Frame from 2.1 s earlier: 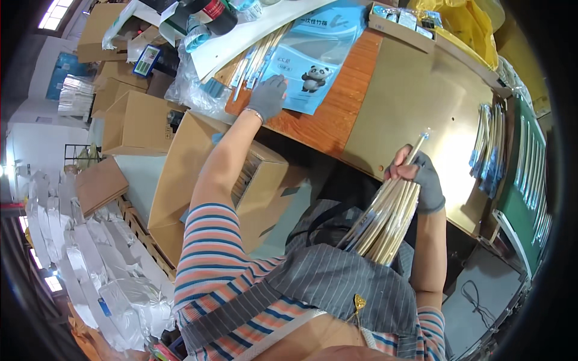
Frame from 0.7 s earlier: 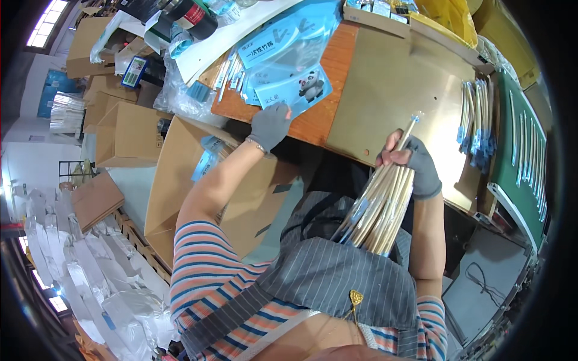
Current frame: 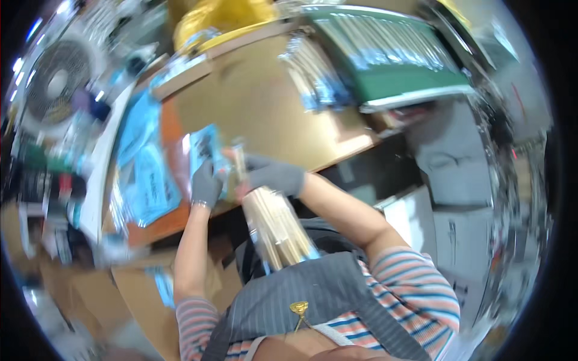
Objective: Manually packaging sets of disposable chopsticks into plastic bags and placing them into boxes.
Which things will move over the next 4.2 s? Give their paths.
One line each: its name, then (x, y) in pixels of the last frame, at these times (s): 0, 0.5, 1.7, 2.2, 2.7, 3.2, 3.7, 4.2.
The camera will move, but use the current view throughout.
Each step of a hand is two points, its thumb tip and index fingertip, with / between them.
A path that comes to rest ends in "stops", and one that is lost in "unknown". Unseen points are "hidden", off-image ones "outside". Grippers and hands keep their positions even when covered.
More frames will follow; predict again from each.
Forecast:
bundle of wrapped chopsticks: (274, 226) (286, 214) (233, 112) (335, 65) (261, 153) (178, 306) (182, 296) (182, 296)
blue panda plastic bag: (201, 155) (216, 145) (214, 107) (338, 60) (265, 188) (177, 305) (179, 297) (179, 297)
blue panda plastic bag: hidden hidden hidden (217, 112) (194, 171) (213, 155) (233, 136) (233, 136)
left hand: (219, 170)/(215, 168) (235, 152)/(231, 153) (173, 79)/(171, 70) (229, 158)/(230, 148) (192, 206)/(234, 179) (178, 318)/(182, 309) (144, 266)/(142, 259) (285, 62)/(278, 78)
right hand: (242, 190)/(226, 166) (258, 176)/(245, 147) (248, 71)/(246, 63) (373, 14)/(356, 1) (276, 231)/(263, 226) (257, 186)/(237, 169) (302, 69)/(324, 44) (304, 70)/(320, 70)

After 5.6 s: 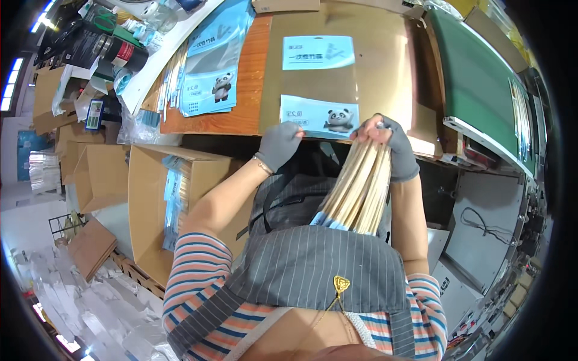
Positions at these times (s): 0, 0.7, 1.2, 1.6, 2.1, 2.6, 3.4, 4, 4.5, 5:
blue panda plastic bag: (318, 88) (315, 86) (351, 101) (342, 59) (266, 155) (168, 212) hidden hidden hidden hidden
bundle of wrapped chopsticks: (359, 185) (336, 182) (336, 103) (311, 66) (189, 176) (166, 211) hidden hidden hidden hidden
bundle of wrapped chopsticks: hidden hidden hidden hidden hidden hidden (416, 71) (367, 52) (364, 59) (362, 58)
left hand: (305, 138)/(301, 131) (328, 164)/(316, 161) (316, 72)/(293, 76) (290, 57)/(278, 50) (271, 178)/(279, 170) (156, 182)/(163, 181) (320, 100)/(315, 82) (333, 64)/(324, 56) (329, 55)/(323, 45) (331, 57)/(323, 49)
right hand: (376, 131)/(368, 132) (352, 146)/(334, 145) (400, 83)/(401, 78) (392, 18)/(388, 17) (213, 258)/(208, 247) (267, 110)/(259, 99) (343, 96)/(366, 79) (366, 53)/(373, 54) (373, 112)/(387, 105) (373, 113)/(388, 108)

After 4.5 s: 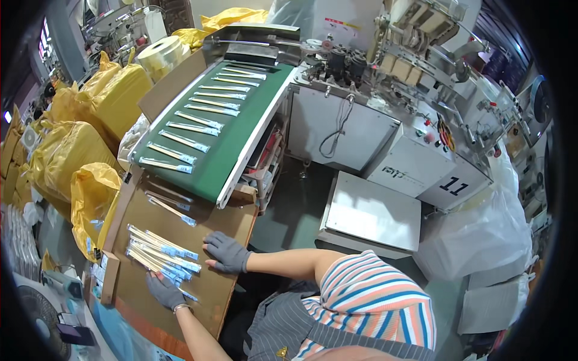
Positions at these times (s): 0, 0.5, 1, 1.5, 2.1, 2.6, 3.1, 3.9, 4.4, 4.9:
left hand: (158, 273)/(150, 271) (160, 272)/(153, 272) (161, 273)/(153, 272) (163, 271)/(154, 272) (163, 271)/(154, 272) (162, 272)/(154, 272) (162, 272)/(154, 273) (163, 274)/(154, 274) (170, 273)/(154, 274) (172, 272)/(155, 272)
right hand: (209, 262)/(206, 247) (210, 264)/(208, 248) (211, 266)/(208, 250) (212, 266)/(208, 248) (213, 266)/(208, 249) (212, 265)/(208, 248) (212, 265)/(208, 248) (213, 266)/(209, 248) (218, 105)/(228, 87) (201, 137)/(195, 134)

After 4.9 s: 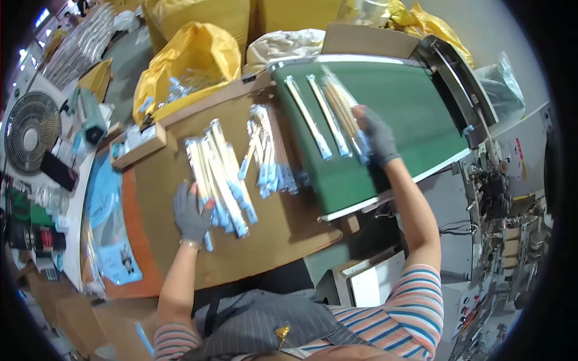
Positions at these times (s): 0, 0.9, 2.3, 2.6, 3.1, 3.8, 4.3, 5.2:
bundle of wrapped chopsticks: (217, 180) (182, 182) (212, 327) (215, 329) (229, 313) (237, 284) (188, 315) (114, 359)
blue panda plastic bag: (110, 226) (110, 226) (107, 239) (104, 240) (159, 239) (192, 243) (190, 302) outside
left hand: (209, 200)/(194, 184) (185, 192)/(178, 161) (127, 276)/(124, 275) (101, 253)/(101, 256) (203, 257)/(201, 248) (225, 273)/(220, 271) (150, 300)/(143, 297) (121, 358)/(123, 345)
right hand: (362, 120)/(357, 109) (187, 182)/(188, 164) (192, 282)/(200, 284) (198, 285)/(203, 285) (210, 271)/(200, 258) (244, 259)/(249, 248) (203, 295)/(196, 291) (192, 358)/(156, 347)

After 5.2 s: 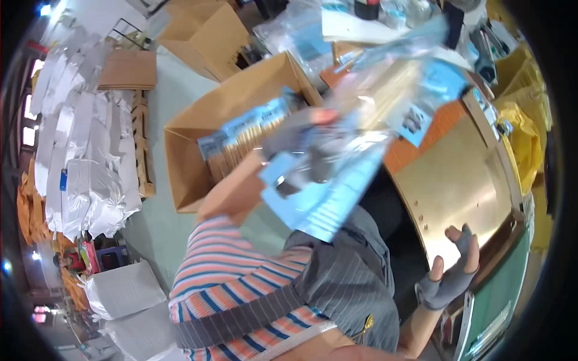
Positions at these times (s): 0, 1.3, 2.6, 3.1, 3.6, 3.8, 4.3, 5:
bundle of wrapped chopsticks: (361, 117) (282, 128) hidden hidden hidden hidden hidden hidden
blue panda plastic bag: (352, 135) (276, 123) hidden hidden hidden hidden hidden hidden
bundle of wrapped chopsticks: hidden hidden (485, 248) (485, 248) (485, 248) (485, 248) (485, 248) (476, 206)
left hand: (331, 118)/(353, 124) (451, 208)/(457, 192) (457, 187)/(462, 171) (456, 185)/(461, 169) unknown
right hand: (441, 258)/(476, 232) (428, 225)/(446, 221) (421, 214)/(438, 214) (422, 216)/(439, 214) (423, 216)/(439, 215) (422, 217)/(440, 216) (438, 221)/(456, 225) (480, 225)/(484, 223)

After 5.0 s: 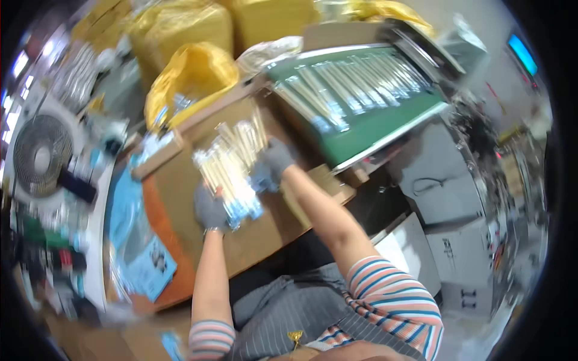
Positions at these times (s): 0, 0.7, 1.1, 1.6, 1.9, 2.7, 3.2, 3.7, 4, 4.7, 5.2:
bundle of wrapped chopsticks: (230, 176) (231, 176) (234, 177) hidden hidden (234, 176) (234, 175) (234, 172) (232, 170) (243, 162) (198, 174)
right hand: (257, 151)/(257, 143) (280, 199)/(286, 181) (280, 201)/(286, 182) (278, 202)/(285, 183) (277, 202)/(285, 182) (277, 203)/(285, 183) (278, 205)/(285, 185) (368, 86)/(383, 77) (375, 86)/(381, 79) (235, 139)/(257, 136) (209, 199)/(199, 168)

